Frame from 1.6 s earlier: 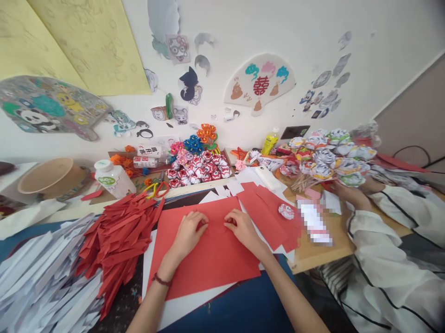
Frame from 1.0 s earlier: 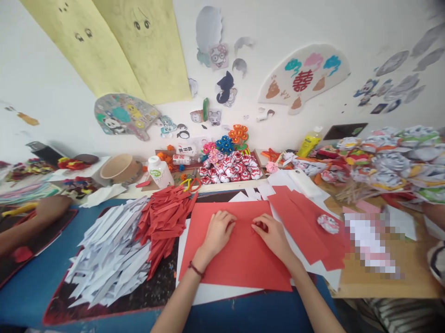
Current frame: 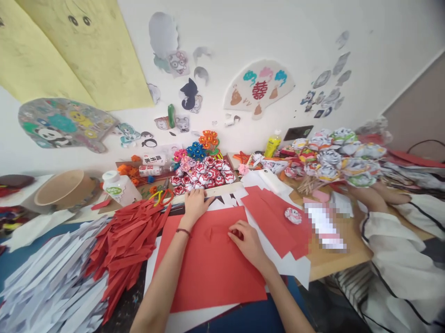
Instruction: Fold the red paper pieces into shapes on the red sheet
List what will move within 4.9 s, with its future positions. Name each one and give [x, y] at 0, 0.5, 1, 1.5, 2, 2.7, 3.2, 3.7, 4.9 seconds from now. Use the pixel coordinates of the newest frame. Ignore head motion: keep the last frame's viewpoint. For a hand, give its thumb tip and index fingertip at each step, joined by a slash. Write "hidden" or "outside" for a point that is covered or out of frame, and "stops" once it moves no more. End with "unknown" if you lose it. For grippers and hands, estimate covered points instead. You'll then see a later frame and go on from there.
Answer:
small red paper piece: [220, 231] [218, 230] [216, 225] [215, 223] [214, 224] [214, 230] [214, 230] [215, 230] [215, 235]
left hand: [212, 197]/[207, 198] [215, 197]/[211, 198] [211, 191]/[208, 193] [211, 190]/[208, 193] [213, 204]/[213, 204] [206, 232]/[209, 229] stops
right hand: [232, 233]/[230, 234] [232, 231]/[229, 234] [230, 226]/[226, 226] [229, 223]/[225, 223] [229, 225]/[225, 225] [224, 228]/[220, 228] stops

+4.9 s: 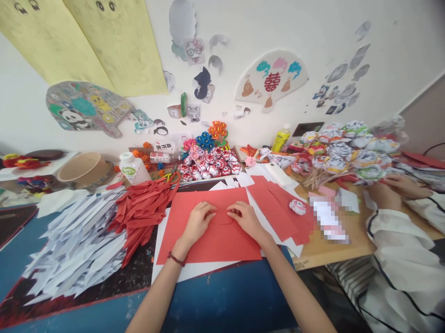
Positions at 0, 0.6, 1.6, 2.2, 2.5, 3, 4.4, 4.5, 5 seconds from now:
left hand: [215, 213]/[218, 212] [215, 218]/[222, 214] [211, 220]/[219, 215] [209, 222]/[219, 212] [211, 221]/[215, 214] [213, 219]/[214, 221] [213, 210]/[213, 214] [216, 204]/[212, 212] [219, 215]/[217, 214]
right hand: [230, 212]/[228, 212] [232, 213]/[226, 213] [233, 216]/[227, 216] [239, 220]/[225, 210] [234, 219]/[230, 214] [232, 218]/[232, 221] [232, 218]/[232, 214] stops

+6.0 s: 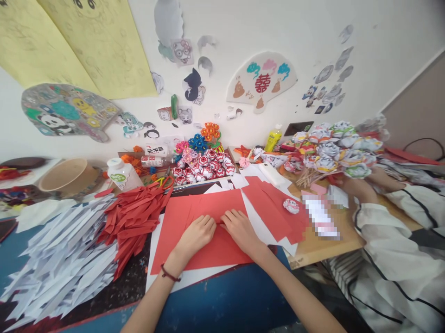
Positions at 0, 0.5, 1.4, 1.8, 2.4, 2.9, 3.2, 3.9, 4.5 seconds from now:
small red paper piece: [219, 223] [217, 232] hidden hidden hidden hidden hidden hidden hidden
small red paper piece: hidden hidden hidden [176, 213] [220, 238] [215, 239] stops
left hand: [211, 226]/[214, 228] [212, 235]/[211, 241] [184, 225]/[182, 217] [178, 226]/[180, 223] [214, 243]/[216, 238] [204, 241]/[209, 240] [201, 252]/[208, 241] [214, 263]/[217, 247] [214, 256]/[216, 240]
right hand: [224, 222]/[224, 224] [228, 225]/[222, 234] [229, 227]/[225, 230] [231, 226]/[224, 224] [233, 236]/[228, 239] [227, 234]/[224, 239] [226, 233]/[223, 238] [231, 257]/[219, 241] [225, 255]/[219, 236]

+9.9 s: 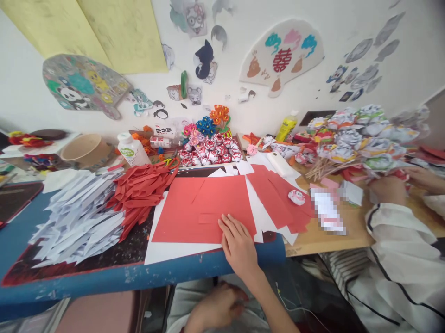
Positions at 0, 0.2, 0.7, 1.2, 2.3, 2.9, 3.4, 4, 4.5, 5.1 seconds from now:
small red paper piece: [212, 219] [213, 217] [216, 221] [219, 219] [217, 218] [218, 206] [218, 204] [217, 216] stops
right hand: [226, 235]/[218, 220] [227, 234]/[219, 218] [233, 229]/[222, 219] [233, 227]/[223, 219] [223, 221]/[216, 222] [221, 205]/[215, 198] [220, 198]/[218, 203] [222, 201]/[223, 205] [226, 199]/[221, 199] [224, 199]/[219, 203]

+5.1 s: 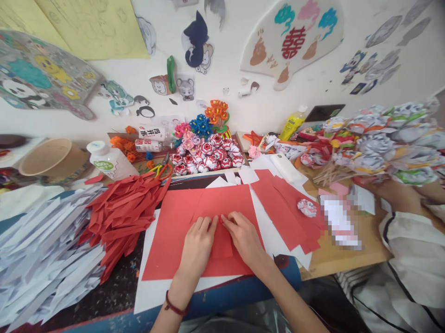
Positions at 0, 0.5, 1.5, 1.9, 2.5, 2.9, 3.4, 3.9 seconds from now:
small red paper piece: [222, 238] [221, 239] [222, 239] [223, 239] [222, 240] [222, 241] [224, 246] [220, 217]
left hand: [210, 228]/[216, 217] [211, 229]/[217, 218] [212, 229]/[218, 219] [210, 234]/[219, 218] [203, 237]/[215, 220] [210, 227]/[215, 220] [223, 223]/[222, 230] [212, 225]/[206, 231]
right hand: [228, 220]/[221, 223] [227, 220]/[223, 227] [228, 221]/[221, 226] [234, 227]/[220, 220] [232, 228]/[222, 218] [236, 234]/[227, 224] [229, 223]/[228, 226] [239, 207]/[240, 219]

